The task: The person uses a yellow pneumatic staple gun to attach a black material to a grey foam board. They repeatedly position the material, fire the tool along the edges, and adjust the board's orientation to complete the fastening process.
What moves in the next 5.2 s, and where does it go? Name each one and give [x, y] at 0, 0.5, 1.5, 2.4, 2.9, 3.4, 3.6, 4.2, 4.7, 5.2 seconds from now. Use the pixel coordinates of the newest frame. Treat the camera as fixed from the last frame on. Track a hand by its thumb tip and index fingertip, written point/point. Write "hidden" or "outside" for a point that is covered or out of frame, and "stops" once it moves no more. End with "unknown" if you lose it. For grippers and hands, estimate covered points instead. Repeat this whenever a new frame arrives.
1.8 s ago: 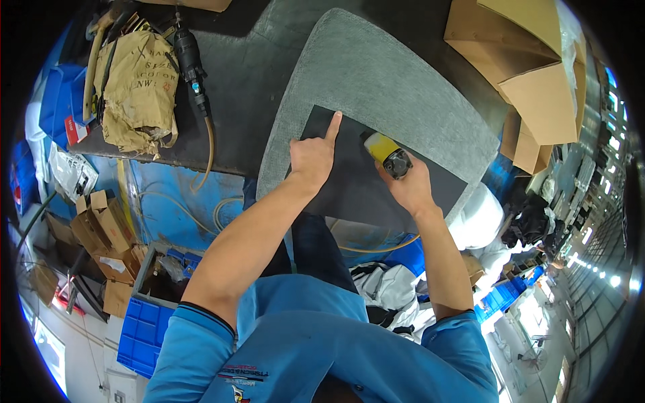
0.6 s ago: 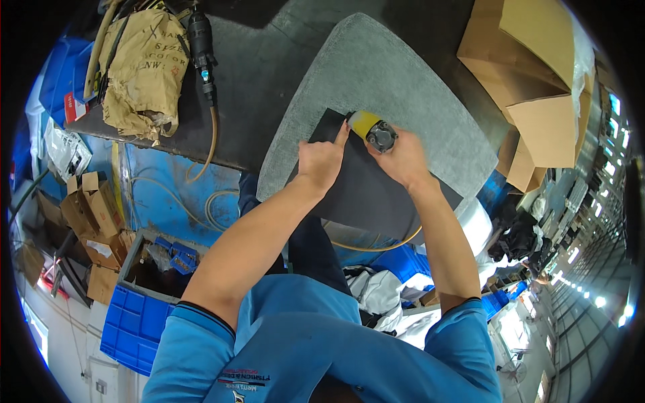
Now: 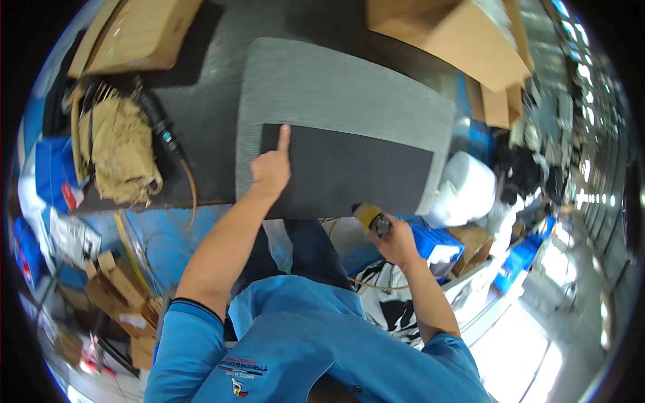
yellow pneumatic staple gun: [374, 220] [427, 239] [445, 216] [442, 215] [438, 183] [428, 170] [427, 171] [426, 168] [425, 170] [442, 169]
left hand: [282, 163]/[282, 126] [386, 172]/[394, 154] [390, 179]/[393, 158] [396, 181]/[402, 161] [398, 181]/[402, 162] [402, 181]/[406, 162] [403, 181]/[406, 162] [403, 182]/[402, 165] [402, 182]/[402, 167] [398, 175]/[406, 151]
right hand: [369, 232]/[372, 208] [422, 247]/[427, 232] [442, 223]/[444, 214] [440, 224]/[441, 208] [441, 192]/[438, 173] [431, 178]/[424, 161] [431, 178]/[424, 161] [429, 179]/[422, 160] [428, 178]/[423, 160] [441, 178]/[439, 161]

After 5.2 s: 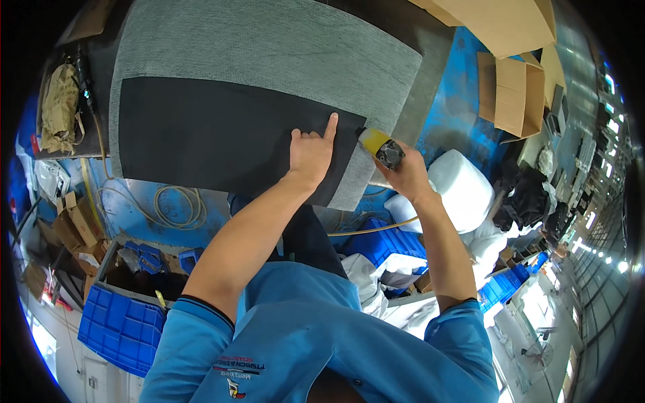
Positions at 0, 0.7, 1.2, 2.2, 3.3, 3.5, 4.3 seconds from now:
yellow pneumatic staple gun: [381, 147] [365, 129] [356, 127] [385, 138] [363, 119] [359, 119] [380, 245]
left hand: [317, 147]/[333, 115] [321, 148]/[334, 117] [323, 149]/[331, 123] [317, 145]/[333, 109] [324, 146]/[335, 113] [324, 145]/[335, 115] [328, 184]/[352, 159]
right hand: [377, 161]/[376, 134] [367, 147]/[361, 117] [359, 144]/[353, 114] [380, 153]/[379, 127] [364, 136]/[359, 108] [362, 136]/[358, 106] [370, 251]/[376, 243]

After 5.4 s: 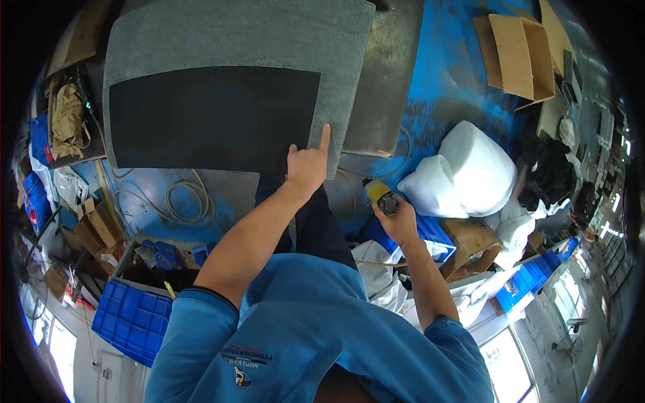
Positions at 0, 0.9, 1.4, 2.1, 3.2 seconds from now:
yellow pneumatic staple gun: [381, 196] [360, 210] [362, 220] [373, 208] [352, 147]
right hand: [375, 209]/[382, 190] [352, 221]/[363, 201] [355, 228]/[364, 209] [367, 217]/[374, 198] [360, 158]/[349, 131]

